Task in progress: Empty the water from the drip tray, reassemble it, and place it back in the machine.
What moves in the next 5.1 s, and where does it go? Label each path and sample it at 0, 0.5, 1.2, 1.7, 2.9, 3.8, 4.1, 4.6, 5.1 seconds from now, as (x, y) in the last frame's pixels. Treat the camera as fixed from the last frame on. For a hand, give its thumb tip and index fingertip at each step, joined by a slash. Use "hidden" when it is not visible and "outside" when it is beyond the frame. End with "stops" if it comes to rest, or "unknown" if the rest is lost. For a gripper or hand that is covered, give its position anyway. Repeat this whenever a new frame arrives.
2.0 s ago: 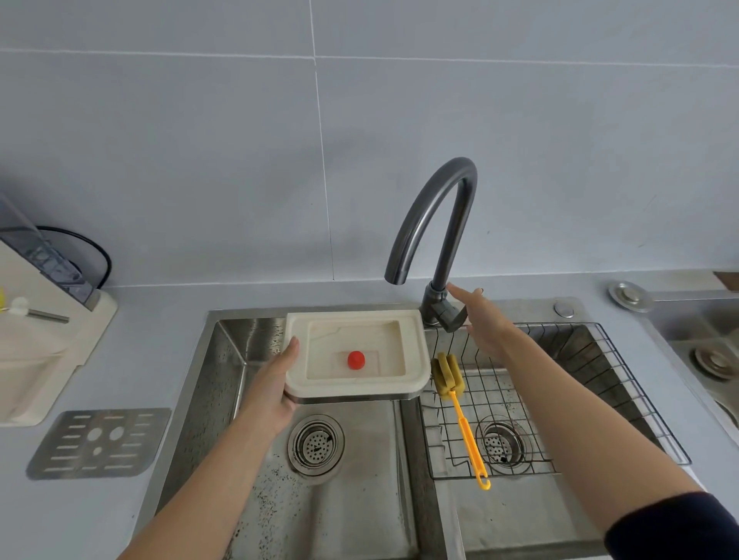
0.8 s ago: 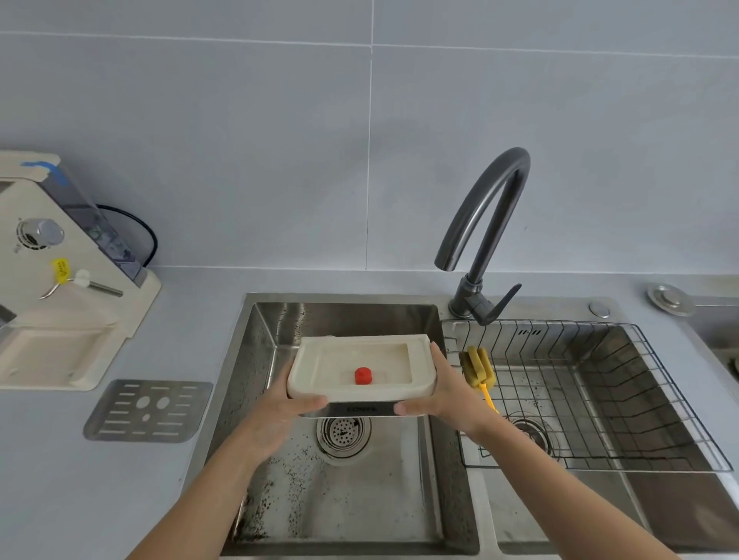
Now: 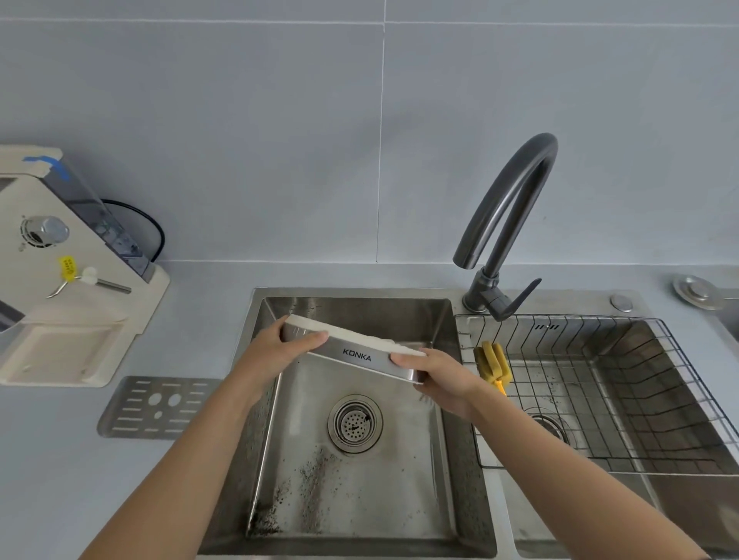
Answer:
cream drip tray with red float: (353, 349) (371, 356) (375, 357) (378, 431) (348, 392) (180, 491) (60, 549) (36, 537) (66, 533)
left hand: (328, 334)/(320, 325) (347, 331)/(335, 352) (344, 340)/(333, 362) (358, 396)/(337, 410) (316, 386)/(309, 378) (76, 490)/(102, 441) outside outside (1, 522)/(22, 498)
right hand: (385, 369)/(375, 355) (399, 344)/(399, 365) (410, 341)/(420, 369) (404, 405)/(414, 434) (380, 387)/(392, 404) (256, 489)/(254, 466) (153, 556)/(151, 522) (94, 555)/(128, 504) outside/(140, 514)

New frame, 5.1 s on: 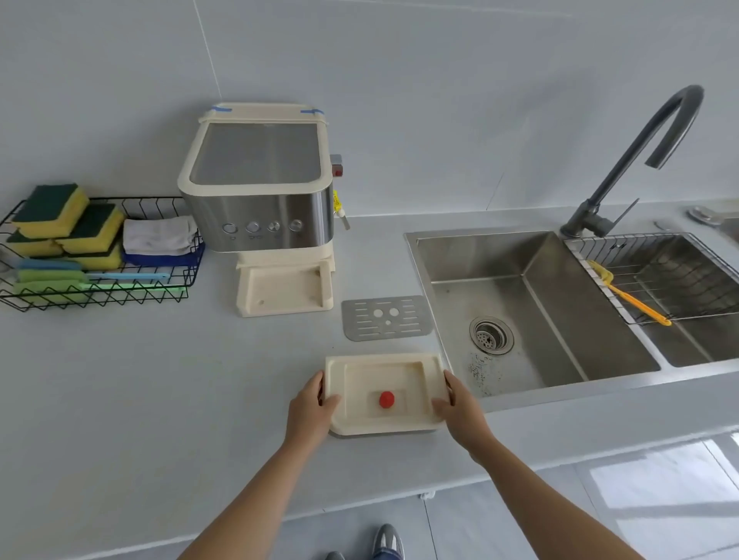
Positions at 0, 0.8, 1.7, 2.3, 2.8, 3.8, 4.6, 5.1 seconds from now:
slotted metal drip tray grate: (387, 318) (386, 316) (385, 323) (387, 316) (391, 337) (384, 391) stops
left hand: (334, 394)/(331, 381) (367, 322)/(359, 286) (367, 341)/(358, 300) (362, 320)/(355, 296) (359, 320)/(352, 313) (352, 372)/(337, 365) (349, 381)/(329, 359) (356, 395)/(338, 361)
right hand: (437, 401)/(432, 376) (409, 323)/(409, 284) (413, 336)/(410, 293) (419, 308)/(425, 290) (425, 328)/(442, 320) (416, 377)/(437, 370) (418, 373)/(438, 355) (413, 394)/(424, 368)

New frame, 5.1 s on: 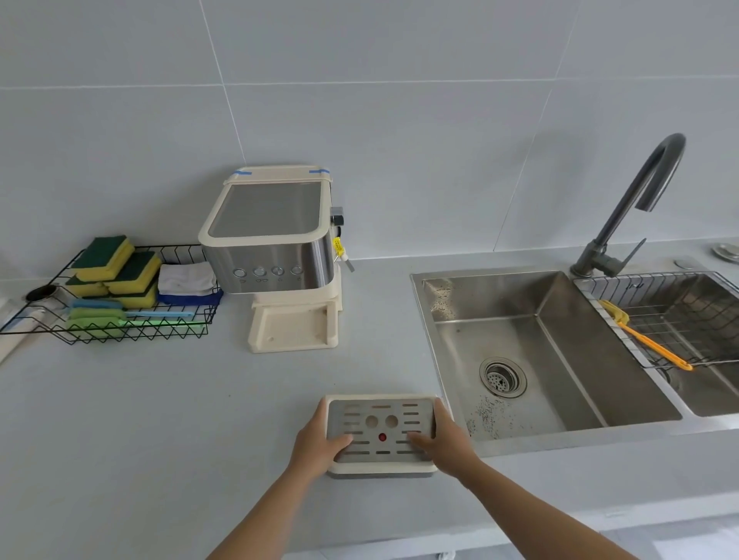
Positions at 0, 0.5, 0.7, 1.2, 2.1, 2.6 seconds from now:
cream drip tray with red float: (382, 435) (362, 396) (334, 369) (298, 337) stops
slotted metal drip tray grate: (382, 431) (361, 390) (335, 363) (298, 333) stops
left hand: (351, 432)/(336, 397) (330, 393)/(314, 366) (306, 362)/(284, 337) (270, 330)/(251, 305) (271, 329)/(256, 316) (272, 328)/(262, 320)
right hand: (407, 433)/(420, 407) (387, 398)/(398, 368) (360, 371)/(371, 344) (321, 339)/(332, 317) (317, 336)/(327, 328) (320, 332)/(330, 334)

